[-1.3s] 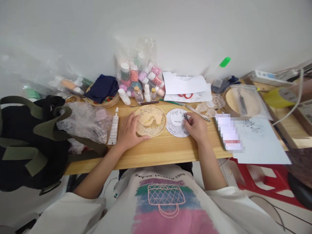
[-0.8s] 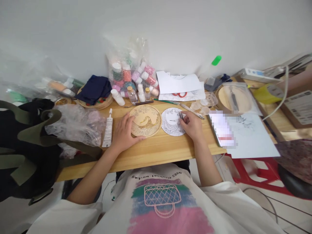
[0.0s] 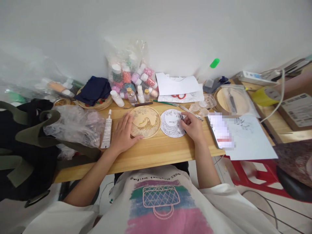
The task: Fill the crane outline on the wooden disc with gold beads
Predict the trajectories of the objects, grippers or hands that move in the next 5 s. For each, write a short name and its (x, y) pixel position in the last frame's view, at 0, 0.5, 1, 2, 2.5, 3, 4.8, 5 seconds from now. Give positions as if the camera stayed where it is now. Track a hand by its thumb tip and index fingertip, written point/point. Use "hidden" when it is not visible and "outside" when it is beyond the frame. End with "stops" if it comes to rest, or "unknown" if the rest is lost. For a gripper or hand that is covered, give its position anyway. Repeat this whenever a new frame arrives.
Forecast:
black pen: (182, 118) (191, 122) (173, 114) (152, 106) (151, 106) (150, 106) hidden (144, 105)
left hand: (142, 135)/(133, 116) (139, 135)/(129, 116) (140, 138)/(130, 117) (140, 139)/(131, 117) stops
right hand: (181, 121)/(179, 115) (190, 124)/(189, 120) (174, 115)/(170, 115) (158, 105)/(154, 106) (157, 105)/(154, 106) (153, 106)/(153, 107) (113, 98)/(114, 98) (134, 89)/(132, 90)

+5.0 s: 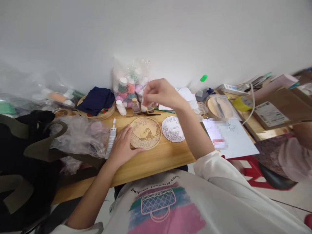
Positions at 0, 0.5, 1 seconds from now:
right hand: (145, 99)/(144, 101) (169, 112)/(163, 113) (157, 113)/(153, 114)

